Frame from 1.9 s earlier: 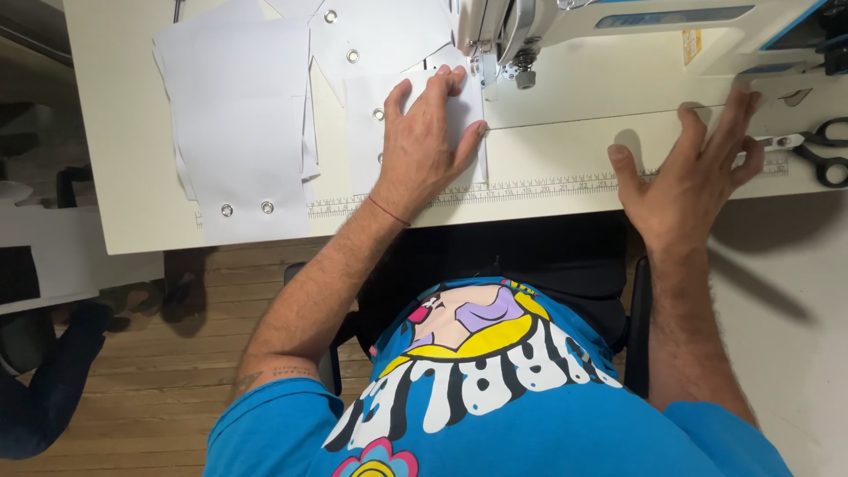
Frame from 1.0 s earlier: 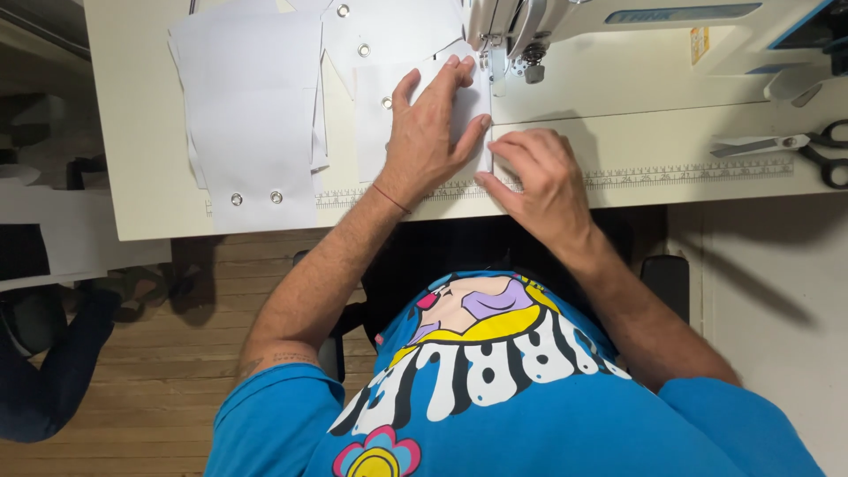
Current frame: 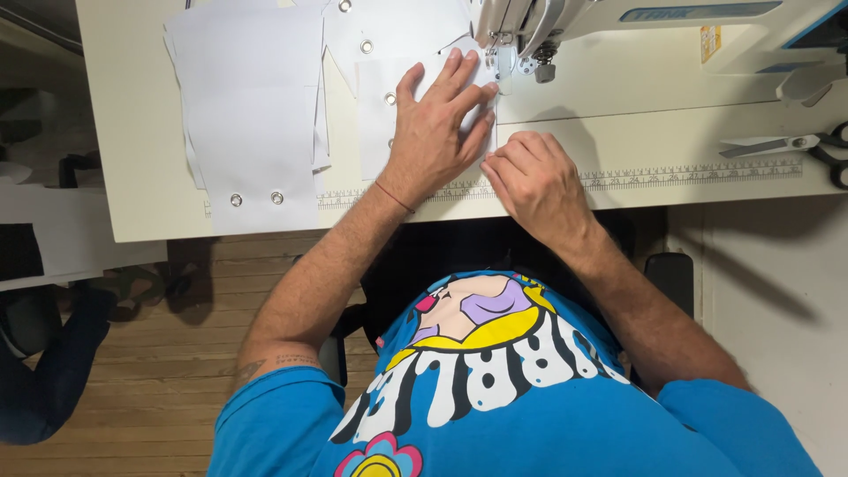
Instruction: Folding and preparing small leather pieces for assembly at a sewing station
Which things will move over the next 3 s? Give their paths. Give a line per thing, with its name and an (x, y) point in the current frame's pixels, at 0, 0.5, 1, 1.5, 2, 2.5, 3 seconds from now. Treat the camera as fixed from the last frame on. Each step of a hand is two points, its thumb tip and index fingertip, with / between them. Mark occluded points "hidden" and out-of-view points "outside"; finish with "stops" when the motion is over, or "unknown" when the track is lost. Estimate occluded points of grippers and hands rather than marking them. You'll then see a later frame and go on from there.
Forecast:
white leather piece with two eyelets: (428, 118) (427, 113) (428, 107) (425, 94) (424, 80) (424, 64) (422, 49)
left hand: (490, 112)/(491, 96) (485, 109)/(472, 50) (486, 104)/(464, 37) (484, 90)/(468, 39) (479, 79)/(458, 10) (468, 76)/(468, 51) (479, 67)/(467, 37)
right hand: (483, 160)/(492, 164) (484, 174)/(486, 155) (494, 169)/(487, 150) (494, 161)/(485, 137) (493, 152)/(487, 122) (493, 143)/(488, 109) (497, 137)/(490, 92)

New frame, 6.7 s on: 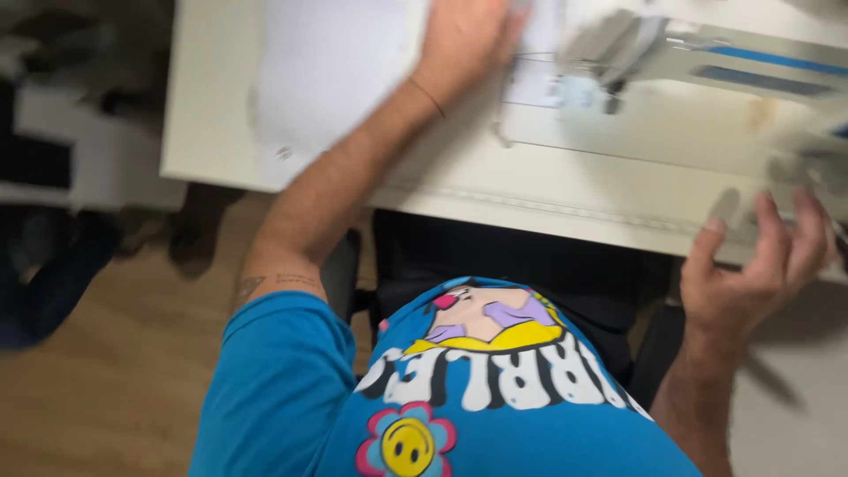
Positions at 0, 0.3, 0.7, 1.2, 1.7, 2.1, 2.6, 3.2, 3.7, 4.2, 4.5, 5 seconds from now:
white leather piece with two eyelets: (329, 73) (314, 92) (371, 197) (528, 216) (517, 200) (522, 201) (514, 196) (495, 195) (469, 180) (464, 174) (488, 146) (498, 134)
right hand: (724, 220)/(755, 198) (606, 229)/(622, 205) (504, 249)/(510, 211) (538, 188)/(544, 179) (549, 167)/(549, 150) (557, 155)/(557, 154) (559, 156)/(549, 161) (551, 196)/(549, 182) (518, 256)/(524, 209) (500, 273)/(517, 217) (501, 259)/(531, 204) (501, 247)/(535, 191)

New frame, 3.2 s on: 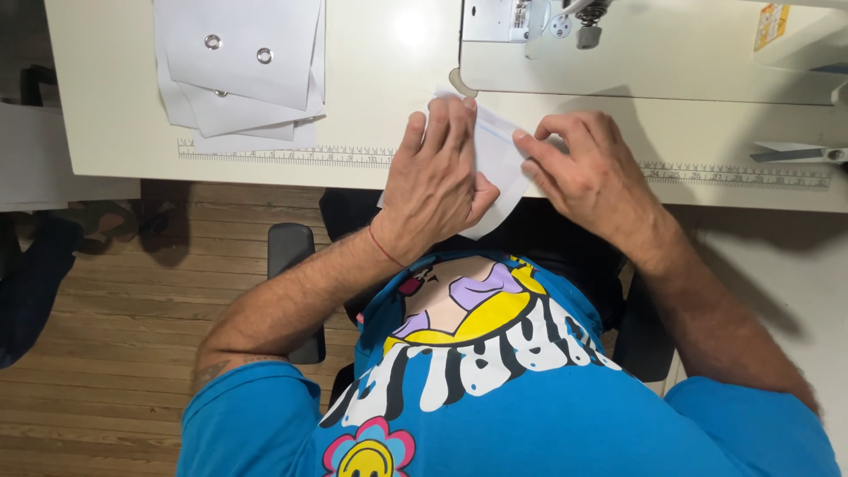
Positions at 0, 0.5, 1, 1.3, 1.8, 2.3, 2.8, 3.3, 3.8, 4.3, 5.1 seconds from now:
white leather piece with two eyelets: (457, 167) (423, 152) (417, 145) (442, 108) (452, 93) (449, 91) (449, 75) (447, 69) (448, 70) (446, 72) (450, 62)
left hand: (478, 174)/(465, 106) (486, 160)/(472, 97) (492, 150)/(484, 99) (514, 132)/(516, 77) (521, 118)/(524, 61) (522, 121)/(522, 59) (519, 107)/(525, 50) (516, 101)/(523, 45) (519, 103)/(512, 33) (521, 110)/(511, 17) (528, 100)/outside
right hand: (525, 157)/(522, 140) (493, 231)/(495, 175) (475, 249)/(489, 185) (476, 233)/(503, 167) (474, 221)/(506, 153) (473, 219)/(507, 153) (467, 209)/(504, 143) (466, 202)/(503, 137) (465, 205)/(502, 141) (467, 207)/(502, 150) (688, 128)/(789, 86)

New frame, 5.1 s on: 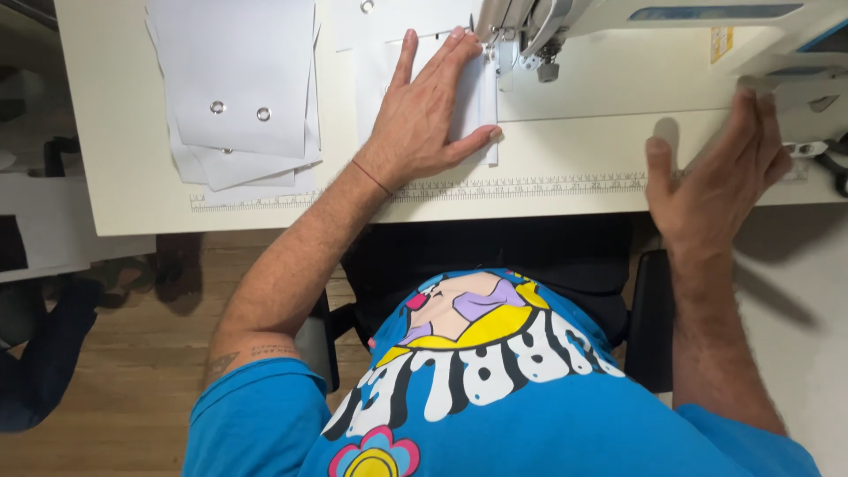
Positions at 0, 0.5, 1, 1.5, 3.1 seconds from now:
white leather piece with two eyelets: (427, 102) (425, 110) (426, 118) (427, 108) (424, 72)
left hand: (502, 128)/(477, 42) (502, 136)/(479, 53) (500, 146)/(478, 65) (497, 138)/(480, 62) (495, 91)/(467, 18)
right hand: (652, 139)/(738, 92) (641, 133)/(718, 95) (641, 130)/(711, 94) (465, 233)/(481, 172) (447, 215)/(482, 137)

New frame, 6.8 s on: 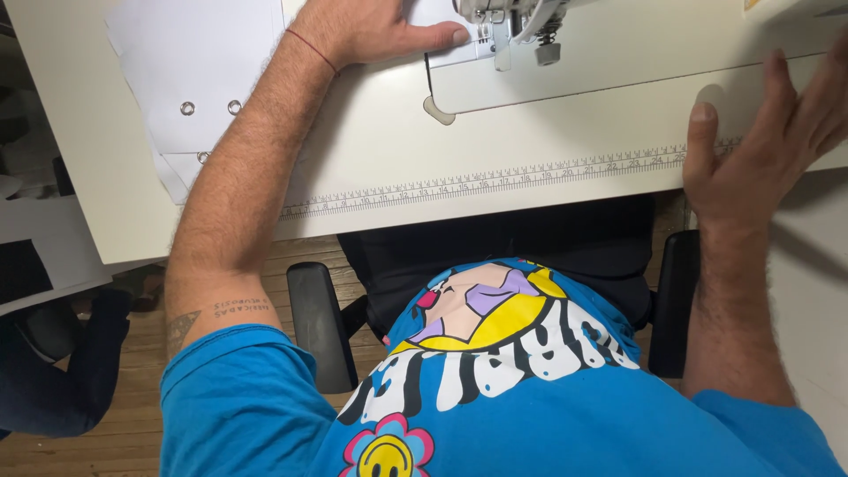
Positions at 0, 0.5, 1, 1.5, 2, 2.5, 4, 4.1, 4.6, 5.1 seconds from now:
white leather piece with two eyelets: hidden hidden hidden (362, 24) hidden hidden outside outside outside outside
right hand: (704, 103)/(779, 50) (713, 116)/(798, 55) (696, 118)/(775, 62) (390, 245)/(376, 198) unknown

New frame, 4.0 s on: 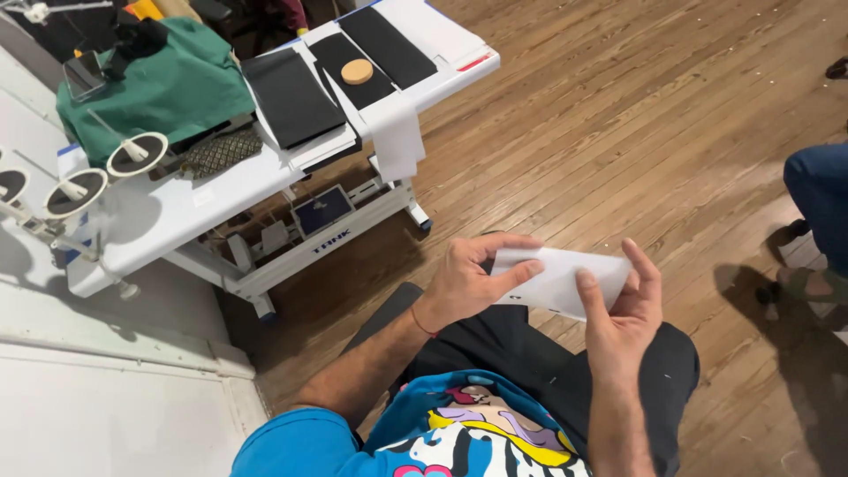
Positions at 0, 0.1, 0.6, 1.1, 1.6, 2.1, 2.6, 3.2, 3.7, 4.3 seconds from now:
white leather piece with two eyelets: (559, 282) (565, 284) (611, 336) (620, 295) (550, 336) (520, 320) (487, 340) (484, 329) (488, 340) (501, 359)
left hand: (543, 267)/(543, 241) (550, 273)/(550, 250) (614, 313)/(620, 286) (583, 310)/(620, 279) (534, 302)/(546, 268) (500, 296)/(508, 291) (450, 312)/(454, 298) (443, 342)/(450, 337) (460, 331)/(456, 315) (474, 339)/(469, 319)
right hand: (582, 276)/(626, 244) (586, 283)/(627, 253) (639, 313)/(686, 289) (639, 336)/(654, 295) (589, 300)/(599, 283) (522, 273)/(509, 266) (480, 290)/(469, 278) (493, 306)/(453, 293) (474, 325)/(460, 315) (481, 331)/(474, 324)

